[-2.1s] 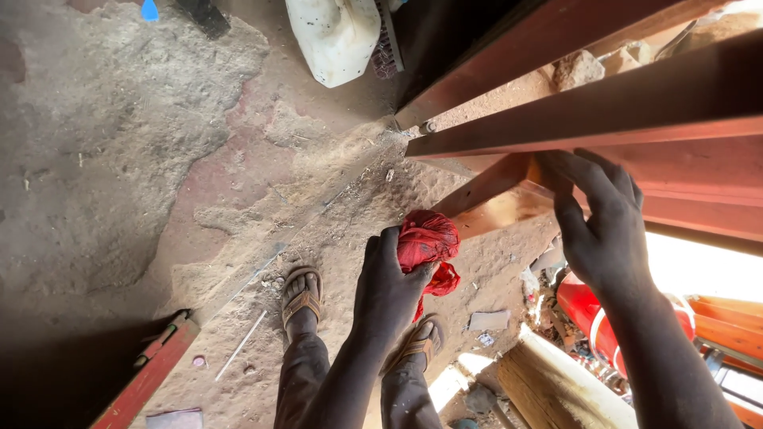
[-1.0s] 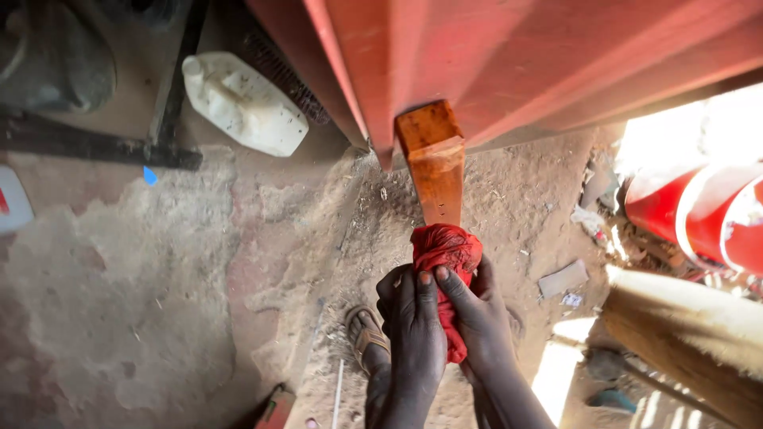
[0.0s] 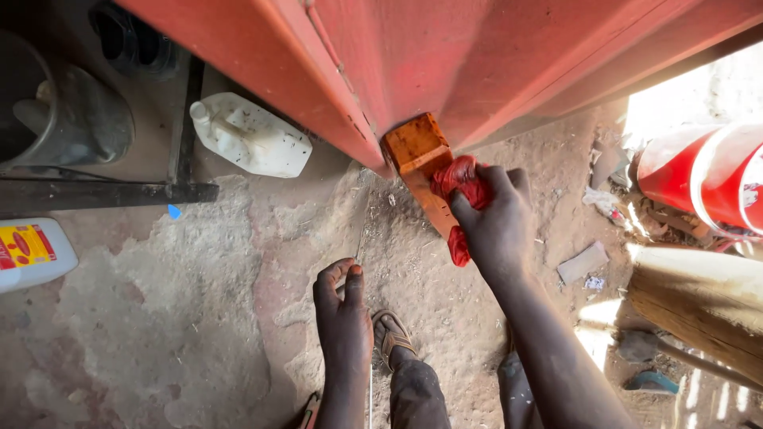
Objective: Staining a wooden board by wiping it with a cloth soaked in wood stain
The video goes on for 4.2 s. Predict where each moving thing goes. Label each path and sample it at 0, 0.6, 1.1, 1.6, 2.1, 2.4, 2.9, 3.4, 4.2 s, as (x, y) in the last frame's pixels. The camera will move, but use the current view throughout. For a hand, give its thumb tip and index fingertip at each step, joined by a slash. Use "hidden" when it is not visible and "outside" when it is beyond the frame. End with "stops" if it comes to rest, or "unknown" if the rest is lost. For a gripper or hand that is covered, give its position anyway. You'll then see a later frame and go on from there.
red cloth: (459, 191) (491, 162) (438, 224) (485, 248) (414, 233) (413, 201) (476, 325) (486, 369) outside
left hand: (353, 271)/(354, 265) (354, 265)/(357, 258) (424, 255)/(429, 265) (419, 279)/(429, 279) (387, 291)/(399, 290) (369, 289)/(379, 290) (374, 301)/(383, 303) (399, 349)/(405, 396) outside
right hand: (457, 198)/(475, 173) (494, 155)/(509, 141) (441, 205)/(449, 209) (480, 256)/(500, 230) (405, 234)/(411, 196) (394, 196)/(415, 162) (463, 327)/(477, 296) (489, 370)/(493, 319) outside

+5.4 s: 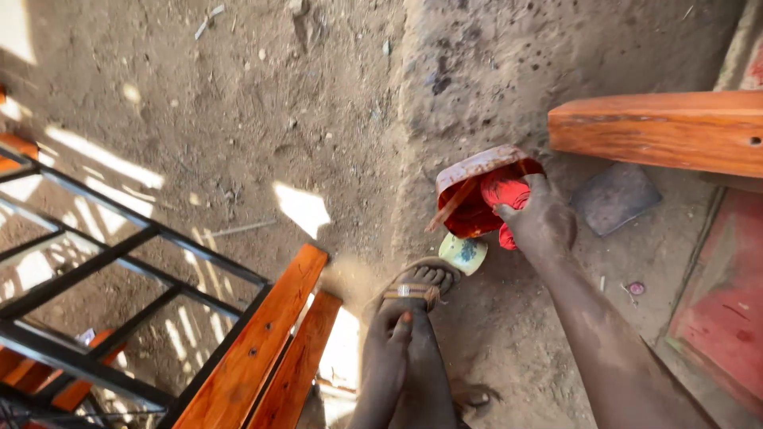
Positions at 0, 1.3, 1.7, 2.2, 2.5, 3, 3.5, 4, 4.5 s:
red cloth: (507, 199) (505, 283) (500, 214) (496, 198) (530, 243) (558, 266) outside outside outside
left hand: (405, 316)/(412, 313) (503, 333)/(502, 308) (419, 300)/(423, 297) (392, 296)/(394, 292) (416, 303)/(419, 300) (480, 328)/(483, 326) (484, 344)/(482, 338) outside outside
right hand: (497, 207)/(528, 169) (491, 296)/(522, 276) (492, 222)/(528, 191) (491, 213)/(515, 183) (538, 237)/(535, 225) (588, 265)/(547, 238) outside/(747, 397) outside outside

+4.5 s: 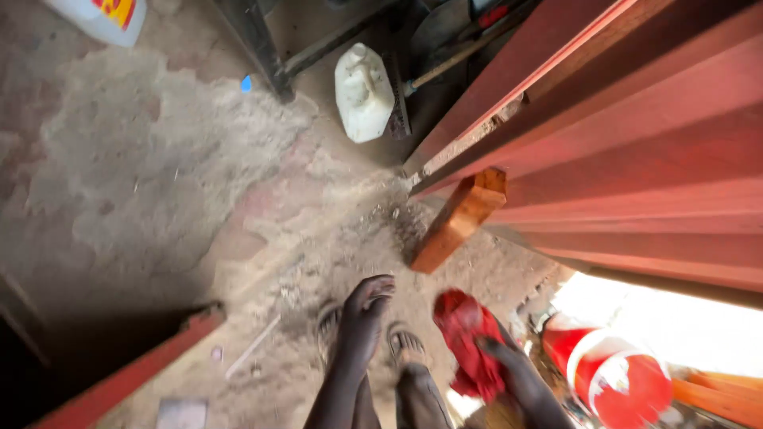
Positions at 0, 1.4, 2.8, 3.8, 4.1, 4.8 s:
red cloth: (469, 341) (558, 243) (523, 234) (556, 213) (536, 207) (503, 207)
short orange-stained wooden board: (459, 220) (459, 220) (460, 208) (466, 227) (467, 236) (470, 243)
left hand: (388, 295)/(392, 281) (457, 178)/(462, 192) (446, 196)/(457, 180) (450, 206)/(456, 200) (457, 229)/(455, 211) (455, 232)/(455, 215)
right hand: (480, 342)/(470, 325) (564, 257)/(566, 226) (531, 238)/(524, 190) (553, 236)/(548, 192) (544, 232)/(534, 194) (524, 225)/(492, 203)

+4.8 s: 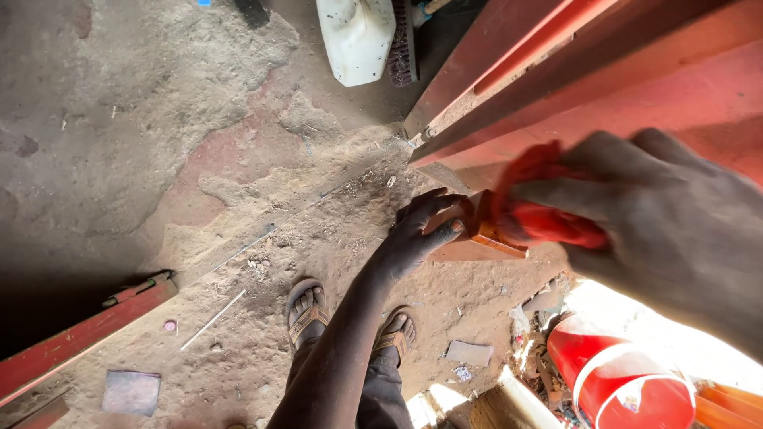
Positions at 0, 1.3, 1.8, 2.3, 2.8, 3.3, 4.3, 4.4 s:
red cloth: (539, 205) (599, 255) (563, 173) (577, 215) (549, 354) (544, 242) (499, 404) outside
short orange-stained wooden board: (477, 238) (485, 236) (491, 230) (481, 209) (482, 190) (467, 197) stops
left hand: (456, 226)/(460, 200) (455, 217)/(463, 203) (454, 212)/(452, 190) (464, 179)/(454, 202) (470, 156)/(485, 150) (374, 251)/(381, 251) (345, 324)/(344, 357) (324, 369)/(338, 415)
right hand: (572, 238)/(521, 196) (603, 291)/(605, 231) (569, 203)/(540, 171) (585, 255)/(586, 204) (547, 384)/(560, 337) (515, 254)/(565, 239) (516, 391)/(556, 345) outside/(463, 392)

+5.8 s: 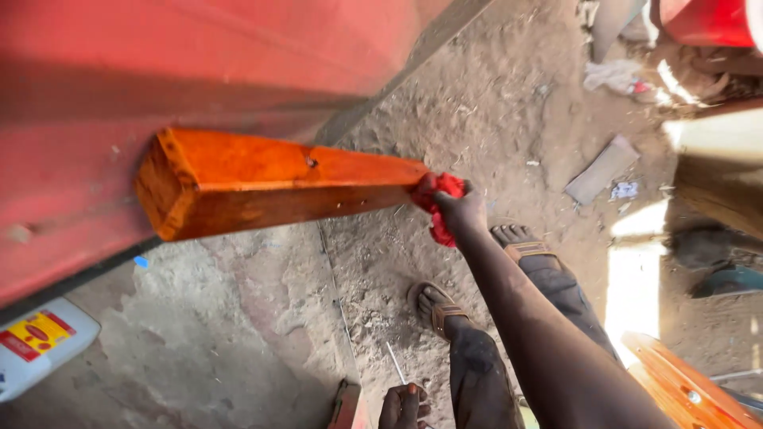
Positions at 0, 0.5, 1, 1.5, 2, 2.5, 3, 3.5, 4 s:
red cloth: (441, 203) (79, 308) (454, 363) outside outside outside outside outside outside
right hand: (435, 196)/(448, 189) (94, 378)/(165, 173) (455, 395)/(456, 331) outside outside outside outside outside outside

